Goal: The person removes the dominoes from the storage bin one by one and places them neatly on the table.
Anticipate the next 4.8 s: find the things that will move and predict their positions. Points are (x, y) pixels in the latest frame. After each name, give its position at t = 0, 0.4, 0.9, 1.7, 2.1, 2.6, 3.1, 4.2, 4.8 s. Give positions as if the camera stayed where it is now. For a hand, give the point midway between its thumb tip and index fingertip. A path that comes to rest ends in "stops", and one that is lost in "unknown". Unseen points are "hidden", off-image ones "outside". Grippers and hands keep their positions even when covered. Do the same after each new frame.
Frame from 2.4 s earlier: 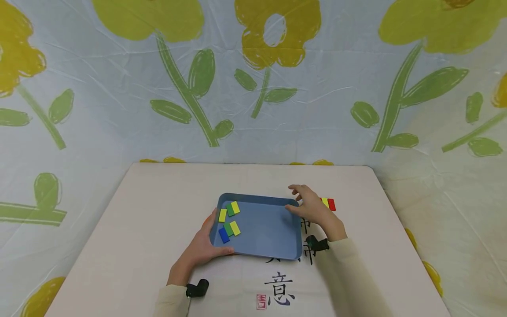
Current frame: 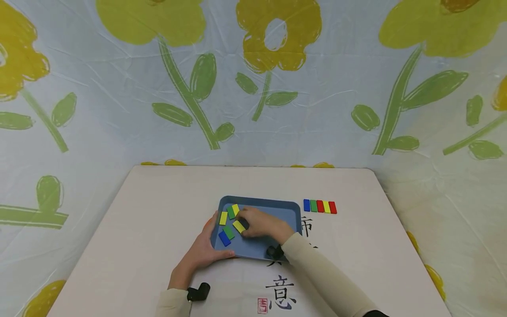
yellow domino: (239, 227) (251, 216) (282, 202) (326, 203) (339, 205) stops
right hand: (238, 228) (251, 218) (283, 204) (329, 205) (341, 208) (342, 211) (342, 209) (279, 196) (260, 204)

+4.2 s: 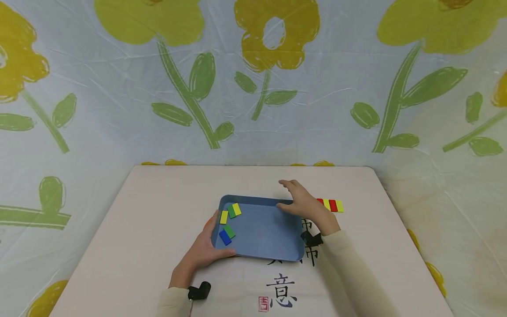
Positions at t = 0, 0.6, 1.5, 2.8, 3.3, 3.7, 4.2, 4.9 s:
green domino: (230, 232) (230, 232) (230, 232) (229, 231) (237, 223) (251, 214) (276, 204) (309, 201)
right hand: (279, 194) (260, 203) (237, 223) (230, 230) (236, 225) (251, 215) (277, 205) (311, 202)

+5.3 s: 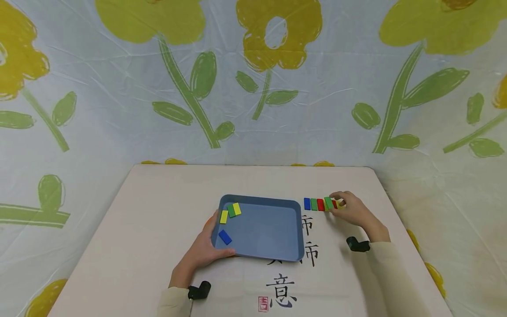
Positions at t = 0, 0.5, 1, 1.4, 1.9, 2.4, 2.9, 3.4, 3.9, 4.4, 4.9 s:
green domino: (328, 203) (343, 205) stops
right hand: (332, 205) (345, 206) (348, 209) (348, 210) (344, 205) (318, 195) (279, 204) (246, 226) (229, 236) (224, 237) (224, 235)

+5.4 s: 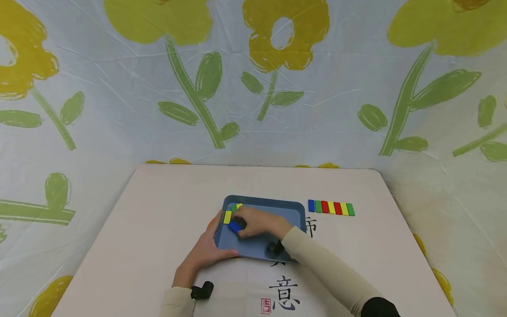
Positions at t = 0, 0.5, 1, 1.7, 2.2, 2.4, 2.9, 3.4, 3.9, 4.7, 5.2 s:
blue domino: (234, 227) (253, 213) (263, 208) (277, 203) (288, 202) (293, 203) (300, 206) (309, 210) (322, 214) (342, 217) (353, 212)
right hand: (234, 228) (252, 215) (264, 210) (279, 205) (289, 204) (295, 205) (302, 208) (310, 212) (323, 217) (344, 220) (355, 217)

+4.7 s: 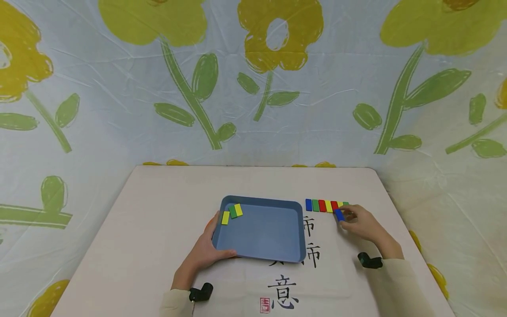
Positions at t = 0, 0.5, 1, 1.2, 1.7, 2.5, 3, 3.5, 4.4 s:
blue domino: (339, 215) (350, 210) (354, 207) stops
right hand: (341, 218) (352, 215) (356, 210) (357, 210) (357, 211) (315, 195) (266, 202) (245, 211) (238, 215)

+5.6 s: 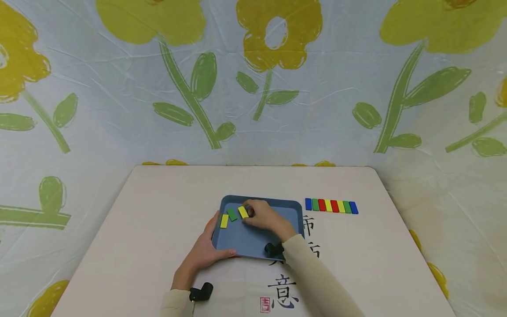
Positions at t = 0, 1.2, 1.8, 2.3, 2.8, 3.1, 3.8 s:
yellow domino: (243, 212) (269, 202) (300, 201) (335, 204) (358, 206) stops
right hand: (242, 214) (269, 205) (301, 203) (336, 207) (360, 210) (362, 210) (355, 203)

